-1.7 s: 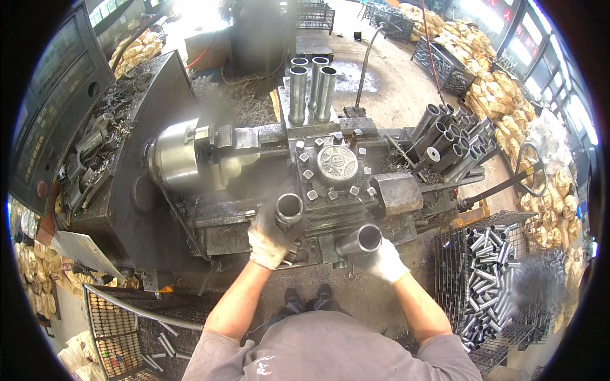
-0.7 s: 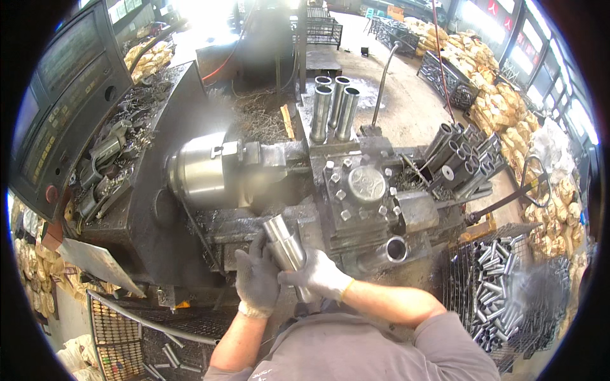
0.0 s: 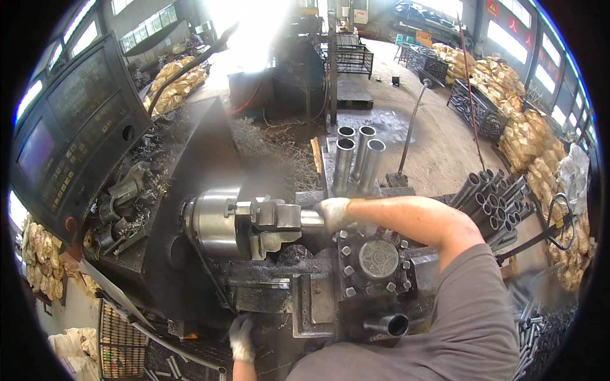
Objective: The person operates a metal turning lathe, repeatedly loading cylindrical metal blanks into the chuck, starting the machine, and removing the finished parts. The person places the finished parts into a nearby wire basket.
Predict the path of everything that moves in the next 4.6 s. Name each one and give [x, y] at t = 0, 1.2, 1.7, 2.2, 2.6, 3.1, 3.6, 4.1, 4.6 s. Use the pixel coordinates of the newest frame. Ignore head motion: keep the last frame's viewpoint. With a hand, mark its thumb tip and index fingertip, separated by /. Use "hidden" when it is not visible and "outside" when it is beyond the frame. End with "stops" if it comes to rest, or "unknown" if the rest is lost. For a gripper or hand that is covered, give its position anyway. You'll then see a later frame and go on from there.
steel tube: [386, 326] [386, 326] [386, 326] [382, 318] outside hidden hidden hidden hidden
left hand: [247, 319]/[249, 313] [113, 240]/[95, 222] [151, 295]/[135, 280] outside outside outside unknown
right hand: [328, 235]/[327, 220] [454, 266]/[455, 255] [423, 317]/[427, 307] [371, 326]/[375, 304] outside unknown

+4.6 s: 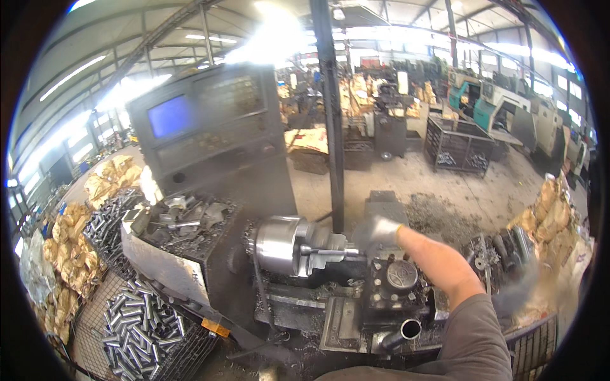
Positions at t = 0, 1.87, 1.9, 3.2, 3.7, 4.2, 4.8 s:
steel tube: [400, 335] [400, 335] [400, 335] [400, 335] [400, 335] [314, 331] [324, 265]
steel tube: [351, 251] [401, 250] [396, 265] [344, 327] hidden hidden hidden
curved metal half sleeve: hidden [409, 267] [405, 282] [328, 330] [305, 336] [310, 335] [338, 279]
curved metal half sleeve: hidden hidden hidden [357, 327] [357, 327] [351, 335] [345, 268]
left hand: [276, 357]/[271, 351] [324, 246]/[326, 228] [334, 251]/[344, 234] [331, 325]/[327, 318] [306, 326]/[324, 325] [316, 316]/[328, 326] [342, 306]/[341, 296]
right hand: [366, 243]/[363, 242] [406, 276]/[425, 240] [391, 299]/[410, 263] [347, 343]/[336, 347] outside/[466, 368] [350, 340]/[359, 322] [343, 287]/[347, 258]

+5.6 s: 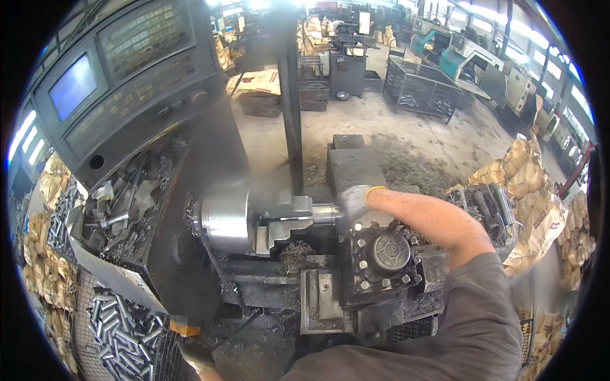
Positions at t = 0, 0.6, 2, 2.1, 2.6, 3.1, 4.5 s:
steel tube: [324, 213] [312, 220] hidden hidden hidden hidden hidden
left hand: [176, 340]/[189, 340] [177, 335]/[163, 329] unknown
right hand: [341, 228]/[345, 215] [365, 247]/[364, 228] outside outside outside [135, 347]/[133, 345] unknown

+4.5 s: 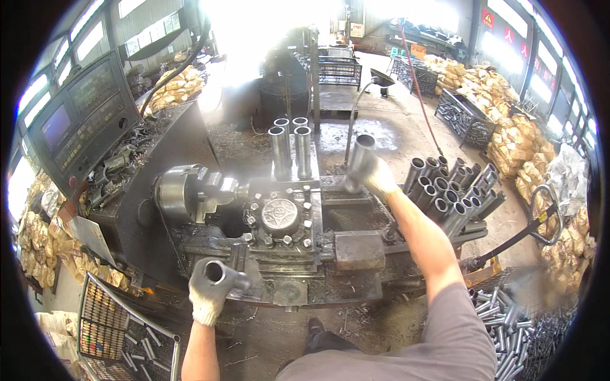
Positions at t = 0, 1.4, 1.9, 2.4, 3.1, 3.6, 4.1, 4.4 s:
steel tube: [240, 192] [208, 182] [243, 193] [218, 187] [235, 304] [283, 281] stops
steel tube: [360, 162] [306, 153] stops
steel tube: [225, 276] [237, 261] [237, 261] [237, 261] [237, 261] [228, 256] [207, 276] [185, 242]
split metal sleeve: hidden hidden hidden [253, 191] [232, 302] [243, 293] [222, 271] [202, 251]
left hand: [232, 277]/[220, 267] [191, 196]/[178, 176] [190, 196]/[178, 176] [196, 209]/[182, 186] [212, 283]/[231, 287] [231, 254]/[223, 240] [181, 259]/[211, 257] [232, 257]/[245, 252]
right hand: [351, 178]/[360, 173] [223, 190]/[227, 176] [257, 211]/[264, 207] [255, 215]/[259, 186] [255, 325]/[254, 310] [266, 322]/[269, 309] [215, 289]/[233, 284] [200, 271]/[207, 234]

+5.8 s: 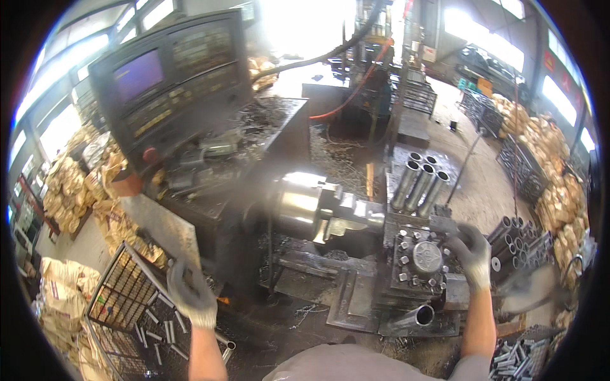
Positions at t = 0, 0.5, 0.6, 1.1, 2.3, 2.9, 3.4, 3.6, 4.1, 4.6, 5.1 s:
steel tube: [413, 320] [413, 320] [413, 320] [398, 323] hidden hidden hidden hidden hidden hidden hidden
left hand: [193, 269]/[183, 259] [197, 163]/[182, 144] [236, 237]/[227, 220] outside unknown
right hand: [452, 242]/[455, 227] [458, 326]/[463, 316] [449, 330]/[454, 321] [383, 332]/[391, 320] unknown

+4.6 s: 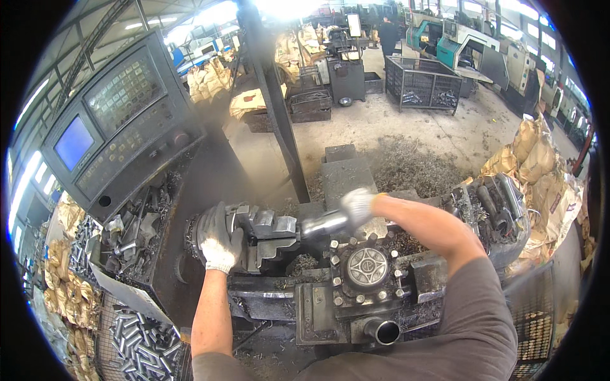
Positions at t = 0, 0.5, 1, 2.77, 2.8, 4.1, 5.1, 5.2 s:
steel tube: [380, 331] [380, 331] [380, 331] [306, 212] [310, 212] [283, 244] hidden hidden
steel tube: [327, 226] [260, 325] [330, 336] hidden hidden hidden hidden hidden
curved metal half sleeve: [333, 229] [315, 279] [307, 339] hidden hidden hidden hidden hidden
curved metal half sleeve: [332, 219] [321, 263] hidden hidden hidden hidden hidden hidden
left hand: [233, 233]/[218, 205] [281, 291]/[265, 250] [296, 326]/[312, 322] [317, 282]/[314, 270] [311, 281]/[308, 269] [182, 341]/[167, 336] outside outside
right hand: [347, 235]/[349, 219] [333, 291]/[340, 247] [352, 359]/[359, 347] [330, 226]/[325, 207] [336, 219]/[332, 204] [353, 283]/[348, 271] [277, 380]/[273, 375] outside

